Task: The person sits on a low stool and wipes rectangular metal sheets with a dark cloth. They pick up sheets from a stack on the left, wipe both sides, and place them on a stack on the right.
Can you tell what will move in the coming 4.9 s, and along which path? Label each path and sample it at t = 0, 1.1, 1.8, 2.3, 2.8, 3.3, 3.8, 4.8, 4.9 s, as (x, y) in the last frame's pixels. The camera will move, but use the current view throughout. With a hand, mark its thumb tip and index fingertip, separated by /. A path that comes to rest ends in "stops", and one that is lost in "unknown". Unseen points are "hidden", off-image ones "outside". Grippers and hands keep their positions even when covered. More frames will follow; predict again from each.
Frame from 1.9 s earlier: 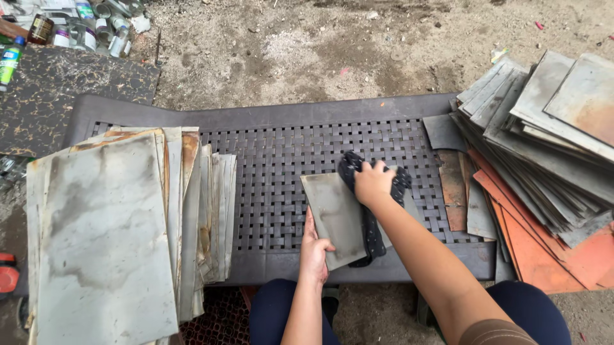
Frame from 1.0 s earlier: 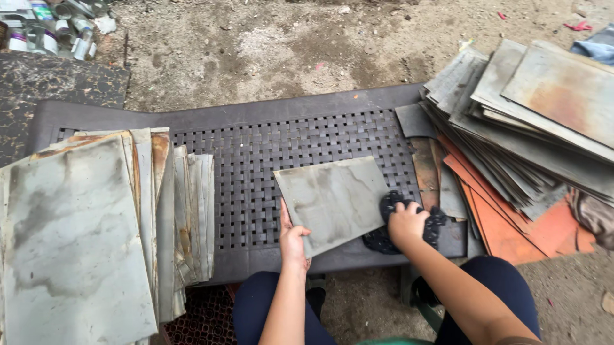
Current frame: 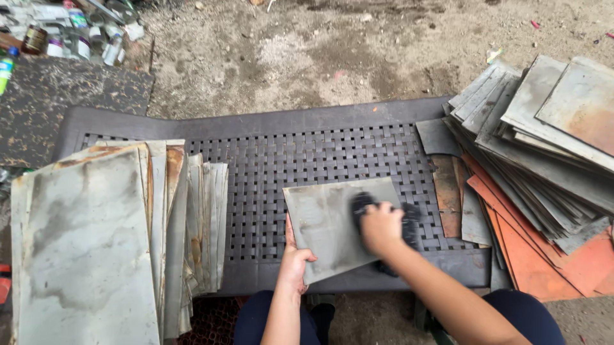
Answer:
dark star-patterned cloth: (386, 222) (388, 251) (394, 250) (395, 259) (393, 246) (375, 241) (383, 266) (357, 274) (364, 276)
grey metal sheet with dark stains: (342, 225) (346, 218) (345, 222) (347, 221) (344, 220) (347, 229) (423, 178) (420, 206) (419, 201)
left hand: (312, 258)/(291, 213) (314, 238)/(302, 212) (326, 252)/(319, 219) (325, 249)/(318, 217) (322, 250)/(318, 219) (323, 261)/(323, 229) (349, 222)/(341, 193) (299, 228)/(310, 227) (292, 220)/(305, 216)
right hand: (369, 229)/(371, 223) (378, 269)/(376, 260) (392, 251)/(395, 247) (392, 245)/(406, 228) (391, 259)/(398, 248) (370, 267)/(364, 245) (392, 236)/(402, 224) (401, 246)/(396, 237) (403, 245)/(398, 236)

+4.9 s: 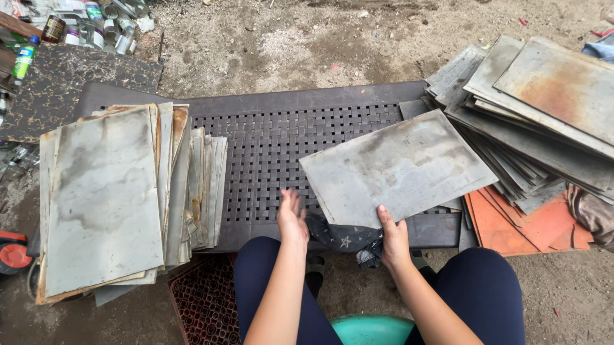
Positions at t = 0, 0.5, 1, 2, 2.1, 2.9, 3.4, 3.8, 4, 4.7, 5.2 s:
dark star-patterned cloth: (347, 239) (378, 236) (443, 189) (417, 200) (419, 199) (384, 232) (428, 221) (335, 213) (359, 200) (362, 186) (358, 181)
grey metal sheet with dark stains: (398, 171) (334, 175) (338, 209) (350, 210) (349, 209) (339, 208) (336, 205) (332, 209) stops
left hand: (284, 188)/(297, 188) (300, 192)/(296, 181) (297, 207)/(296, 196) (311, 215)/(300, 205) (315, 215)/(299, 202) (309, 214)/(288, 190) (307, 211)/(287, 185) (301, 220)/(283, 194) (307, 226)/(285, 200) stops
right hand: (382, 209)/(380, 205) (388, 217)/(390, 218) (466, 166)/(458, 158) (402, 209)/(408, 197) (406, 207)/(410, 197) (372, 259)/(372, 238) (412, 227)/(406, 215) (330, 232)/(324, 221) (349, 209)/(349, 205) (344, 191)/(344, 185) (347, 190)/(344, 184)

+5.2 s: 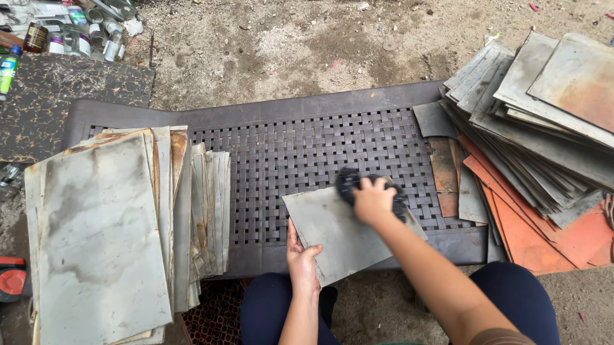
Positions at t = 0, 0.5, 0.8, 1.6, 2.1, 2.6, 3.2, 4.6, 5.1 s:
dark star-patterned cloth: (370, 191) (407, 215) (361, 248) (332, 204) (364, 253) (414, 244) (381, 227) (378, 254) (360, 212)
grey metal sheet with dark stains: (349, 228) (345, 222) (349, 221) (353, 220) (349, 223) (347, 225) (343, 224) (354, 221) (355, 216)
left hand: (319, 249)/(292, 218) (279, 230)/(283, 211) (281, 222)/(294, 199) (278, 218)/(305, 195) (272, 227)/(296, 198) (300, 221)/(284, 206) (312, 240)/(280, 211) (293, 218)/(297, 207) (288, 222)/(299, 204)
right hand: (360, 202)/(355, 194) (399, 233)/(396, 224) (356, 276)/(343, 255) (325, 219)/(321, 209) (362, 278)/(349, 256) (404, 249)/(406, 240) (373, 240)/(365, 227) (362, 273)/(363, 258) (344, 221)/(346, 212)

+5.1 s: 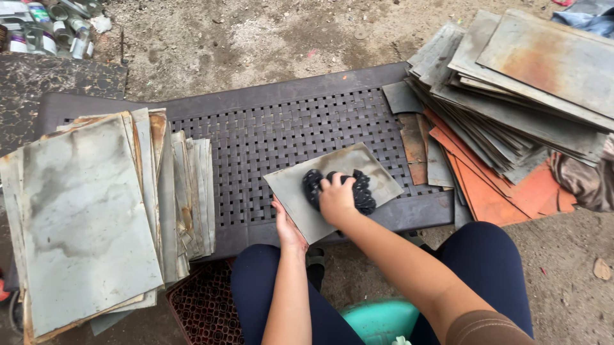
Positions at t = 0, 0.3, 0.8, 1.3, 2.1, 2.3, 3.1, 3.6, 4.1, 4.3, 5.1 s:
dark star-patterned cloth: (338, 191) (383, 185) (395, 207) (386, 209) (386, 203) (379, 225) (379, 228) (393, 203) (400, 200) (380, 202) (314, 217)
grey metal sheet with dark stains: (331, 190) (325, 190) (311, 182) (78, 243) (112, 210) stops
grey metal sheet with orange rust patch: (551, 63) (551, 63) (551, 63) (551, 63) (551, 63) (551, 63) (572, 76) (396, 125) (344, 164) (317, 175) (331, 192)
left hand: (270, 202)/(279, 186) (278, 202)/(280, 192) (270, 199)/(283, 200) (47, 315)/(86, 281) (375, 174)/(370, 158) (487, 176)/(486, 148) (601, 139)/outside (337, 116)/(357, 102) (306, 135)/(316, 131) (285, 151)/(273, 137) (273, 192)/(293, 189)
right hand: (324, 200)/(325, 192) (366, 183)/(369, 179) (405, 197)/(407, 183) (392, 204)/(399, 185) (384, 207)/(393, 187) (372, 208)/(382, 188) (372, 194)/(380, 179) (394, 203)/(406, 181) (401, 203)/(409, 178) (383, 218)/(381, 191) (312, 246)/(303, 221)

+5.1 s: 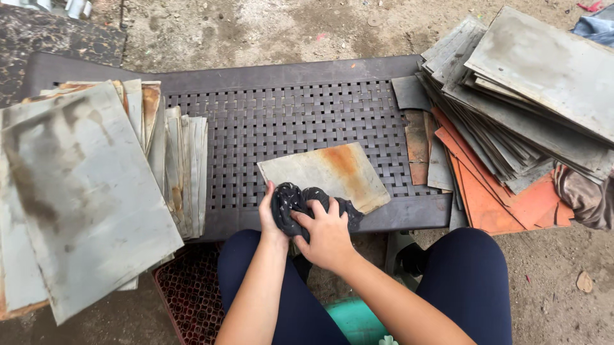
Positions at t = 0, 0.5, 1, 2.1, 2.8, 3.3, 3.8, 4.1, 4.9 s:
dark star-patterned cloth: (309, 208) (368, 186) (364, 202) (327, 220) (384, 189) (441, 137) (363, 183) (349, 180) (357, 196)
grey metal sheet with orange rust patch: (328, 182) (320, 197) (322, 198) (325, 193) (320, 203) (337, 188) (338, 199) (337, 206) (333, 206)
left hand: (269, 178)/(290, 177) (280, 190)/(286, 182) (275, 186)/(282, 178) (285, 184)/(276, 167) (291, 209)/(277, 177) (307, 198)/(286, 168) (304, 204)/(290, 173) (304, 211)/(296, 179) (299, 214)/(287, 182)
right hand: (304, 237)/(297, 210) (365, 196)/(365, 179) (358, 226)/(348, 206) (325, 240)/(315, 227) (379, 176)/(376, 170) (464, 144)/(458, 124) (341, 193)/(353, 184) (334, 199)/(343, 187) (344, 218)/(347, 203)

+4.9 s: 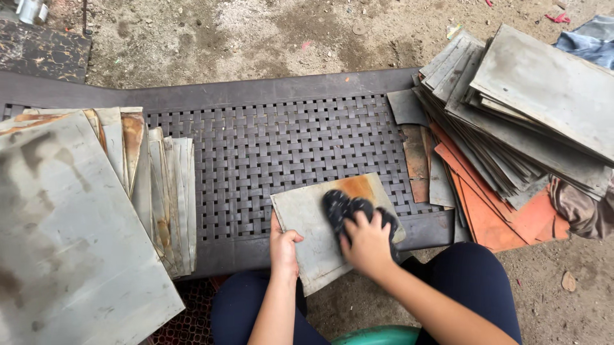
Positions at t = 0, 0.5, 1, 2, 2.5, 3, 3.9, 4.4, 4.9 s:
dark star-patterned cloth: (357, 216) (372, 176) (326, 198) (319, 222) (324, 241) (305, 192) (301, 195) (319, 216) (359, 222)
grey metal sheet with orange rust patch: (332, 227) (329, 219) (332, 208) (329, 213) (321, 201) (332, 218) (325, 210) (321, 200) (323, 203)
left hand: (298, 239)/(282, 204) (303, 239)/(280, 207) (301, 229)/(287, 202) (260, 197)/(297, 189) (247, 206)/(274, 180) (256, 202)/(281, 180) (250, 204)/(265, 179) (243, 210)/(261, 181) (286, 197)/(264, 179)
right hand: (344, 240)/(347, 223) (360, 181)/(368, 171) (315, 214)/(305, 197) (303, 239)/(295, 217) (317, 267)/(303, 248) (287, 198)/(278, 181) (281, 191)/(270, 175) (313, 234)/(297, 218) (343, 246)/(333, 226)

